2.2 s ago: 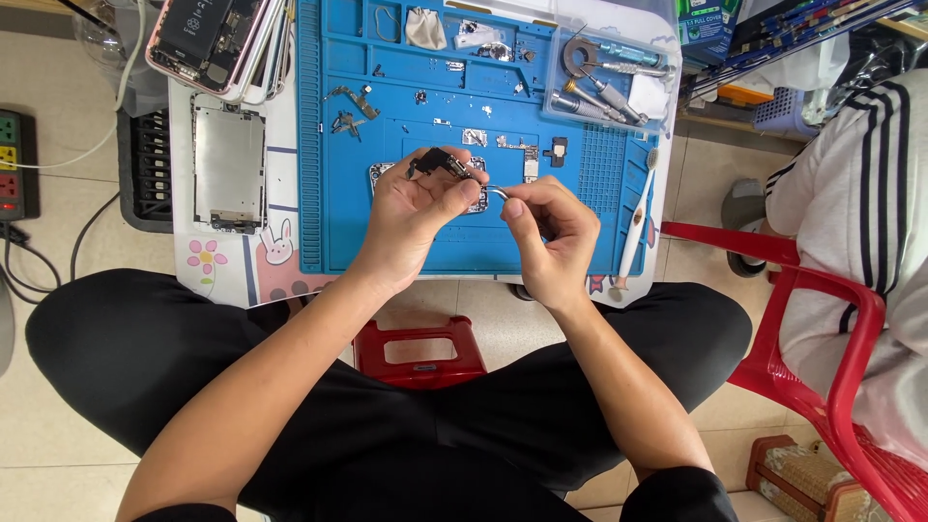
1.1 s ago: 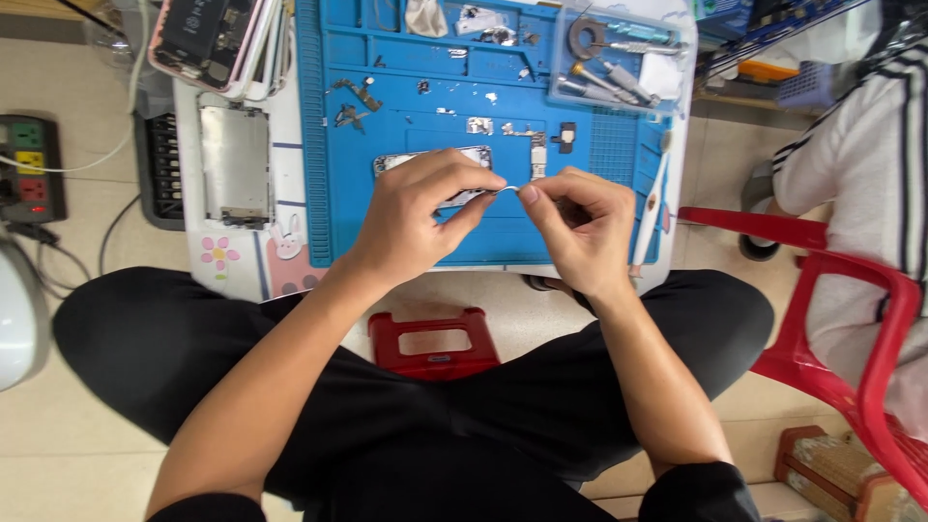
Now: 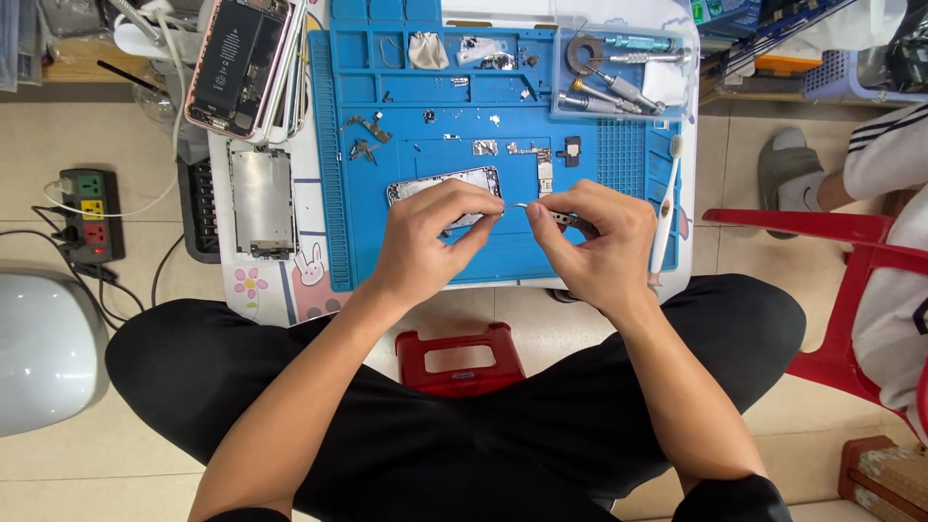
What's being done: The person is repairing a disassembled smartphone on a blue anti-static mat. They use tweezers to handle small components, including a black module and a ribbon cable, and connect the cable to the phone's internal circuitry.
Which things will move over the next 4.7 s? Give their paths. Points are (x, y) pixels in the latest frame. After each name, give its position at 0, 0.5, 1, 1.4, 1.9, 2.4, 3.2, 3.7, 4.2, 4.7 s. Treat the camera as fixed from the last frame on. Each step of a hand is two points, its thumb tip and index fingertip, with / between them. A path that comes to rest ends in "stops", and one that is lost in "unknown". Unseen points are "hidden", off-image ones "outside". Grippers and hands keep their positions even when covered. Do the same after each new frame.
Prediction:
curved metal tweezers: (560, 218) (559, 218) (558, 217) (558, 216) (561, 212) (559, 215) (545, 232) stops
left hand: (493, 214)/(509, 210) (493, 216)/(509, 212) (494, 212)/(506, 210) (495, 211)/(505, 209) (496, 213)/(497, 196) (496, 217)/(494, 196) (491, 244)/(499, 227) stops
right hand: (536, 202)/(528, 215) (537, 204)/(527, 214) (536, 201)/(526, 213) (536, 198)/(526, 213) (537, 195)/(528, 206) (533, 201)/(524, 195) (526, 226)/(523, 226) stops

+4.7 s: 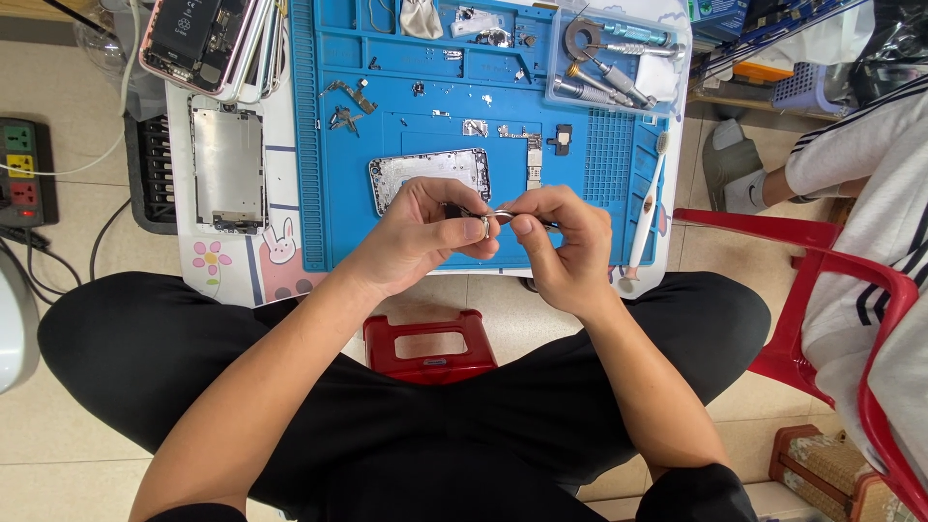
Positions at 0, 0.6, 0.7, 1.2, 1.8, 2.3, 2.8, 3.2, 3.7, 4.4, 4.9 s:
left hand: (483, 231)/(489, 213) (486, 236)/(491, 217) (486, 236)/(492, 217) (486, 235)/(491, 216) (487, 231)/(489, 209) (496, 211)/(493, 181) (490, 201)/(490, 191) (490, 199)/(491, 195) (490, 199)/(492, 190) (488, 202)/(490, 195) (490, 197)/(494, 188)
right hand: (518, 209)/(511, 212) (519, 211)/(512, 217) (520, 212)/(512, 218) (517, 215)/(509, 222) (523, 208)/(513, 212) (527, 203)/(511, 191) (520, 196)/(507, 187) (523, 200)/(508, 199) stops

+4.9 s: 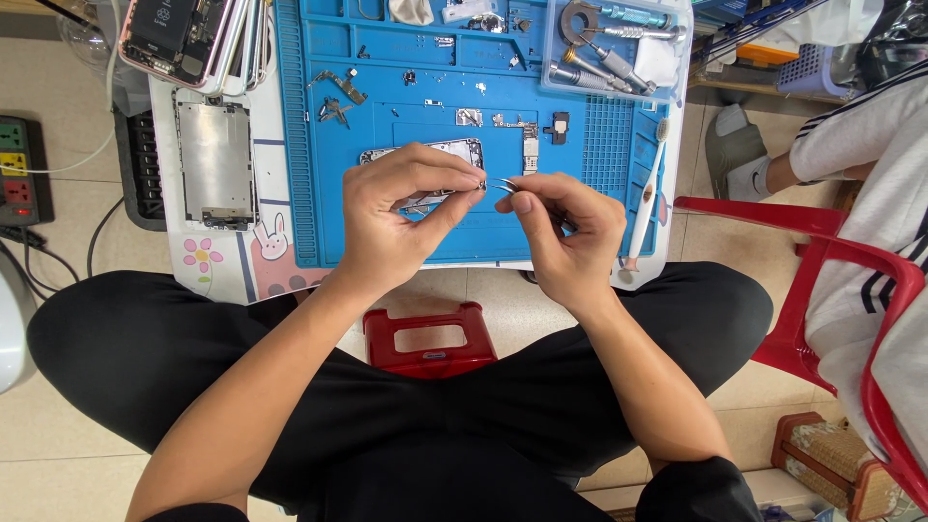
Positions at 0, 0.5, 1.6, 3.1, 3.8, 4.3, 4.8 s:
left hand: (484, 190)/(486, 180) (483, 190)/(485, 186) (487, 194)/(488, 190) (486, 194)/(483, 183) (477, 180)/(471, 155) (477, 205)/(477, 184) (467, 197)/(467, 177)
right hand: (517, 188)/(506, 186) (519, 186)/(502, 187) (515, 185)/(497, 197) (513, 186)/(499, 189) (619, 303)/(548, 300) outside outside

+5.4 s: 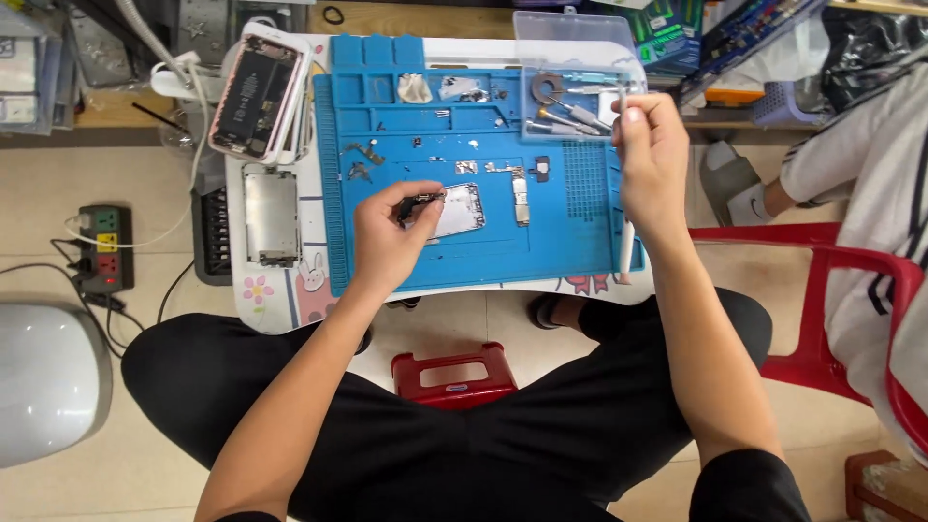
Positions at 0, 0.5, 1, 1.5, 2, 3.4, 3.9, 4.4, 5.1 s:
black flex cable module: (415, 206) (382, 182) (414, 206) (413, 203) (404, 187) (437, 211) (438, 212) (436, 213) (454, 227)
curved metal tweezers: (624, 113) (461, 119) (401, 90) (412, 117) (457, 126) (508, 213) (507, 216) (504, 215) (528, 213)
left hand: (438, 204)/(443, 189) (406, 169)/(394, 146) (444, 196)/(444, 193) (440, 197)/(438, 179) (429, 179)/(427, 162) (467, 209)/(467, 193) (466, 210)/(467, 192) (467, 209)/(467, 194) (481, 227)/(484, 210)
right hand: (630, 109)/(613, 114) (446, 114)/(443, 109) (382, 92)/(383, 86) (401, 120)/(401, 118) (440, 122)/(440, 124) (510, 206)/(496, 209) (506, 207)/(494, 211) (505, 208)/(496, 211) (490, 220)/(490, 217)

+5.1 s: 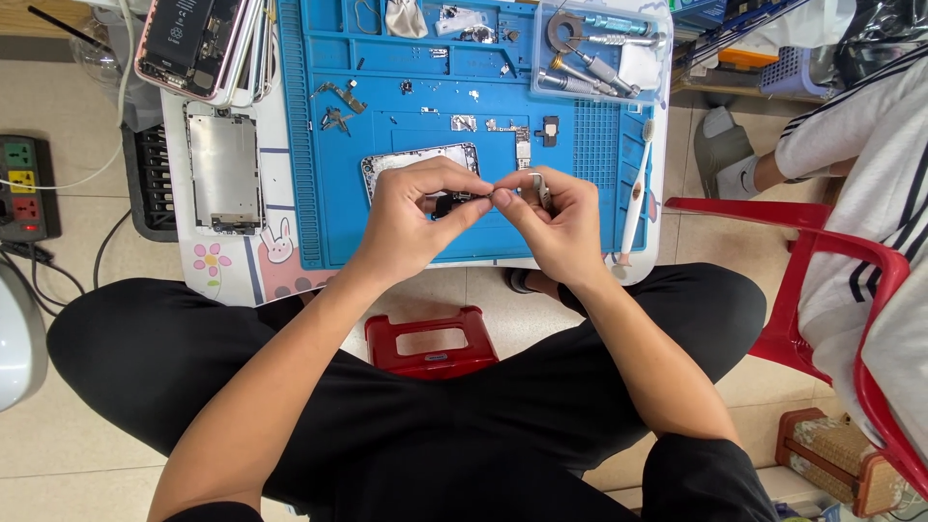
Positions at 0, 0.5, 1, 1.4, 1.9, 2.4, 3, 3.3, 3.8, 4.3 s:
black flex cable module: (454, 200) (455, 200) (459, 203) (458, 204) (454, 193) (457, 190) (458, 174) (460, 159) (459, 166) (467, 163)
curved metal tweezers: (539, 188) (527, 204) (518, 206) (516, 206) (515, 204) (521, 202) (521, 199) (515, 187) (589, 135) (610, 154)
left hand: (487, 203)/(493, 185) (481, 206)/(489, 170) (479, 208)/(488, 172) (476, 206)/(489, 167) (475, 201)/(481, 150) (479, 204)/(474, 149) (477, 199)/(446, 136) (472, 186)/(451, 143) (467, 179)/(451, 144) (465, 183)/(458, 149)
right hand: (495, 194)/(495, 190) (501, 197)/(493, 196) (505, 198)/(499, 194) (506, 198)/(500, 192) (506, 200)/(498, 192) (501, 201)/(495, 200) (501, 199)/(491, 199) (487, 186)/(483, 193) (583, 135)/(569, 147) (609, 157)/(617, 156)

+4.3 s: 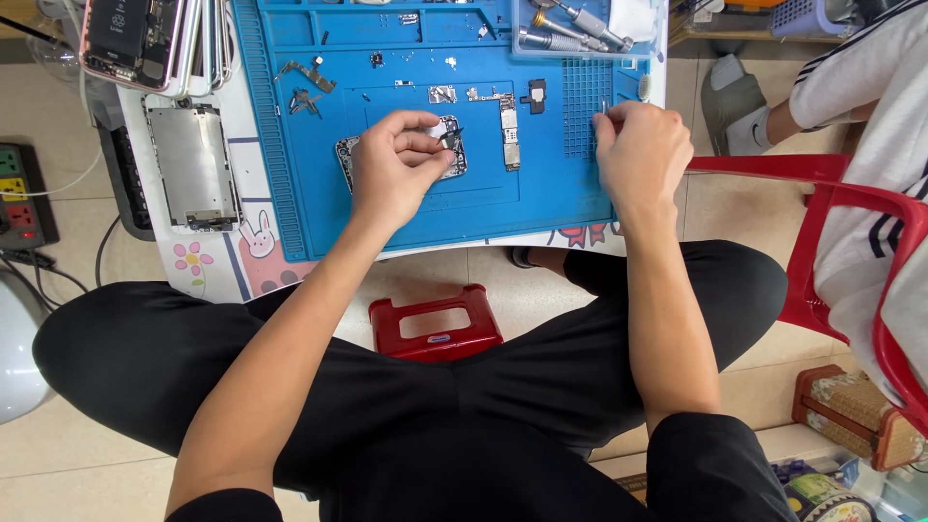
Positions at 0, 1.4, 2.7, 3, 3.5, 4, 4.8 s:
curved metal tweezers: (605, 116) (597, 146) stops
left hand: (448, 160)/(438, 123) (456, 159)/(441, 110) (454, 167)/(448, 153) (454, 166)/(445, 146) (451, 165)/(449, 141) (451, 164)/(451, 131) (450, 161)/(452, 129)
right hand: (603, 119)/(612, 118) (472, 163)/(466, 163) (469, 172)/(460, 156) (467, 171)/(456, 161) (464, 172)/(457, 162) stops

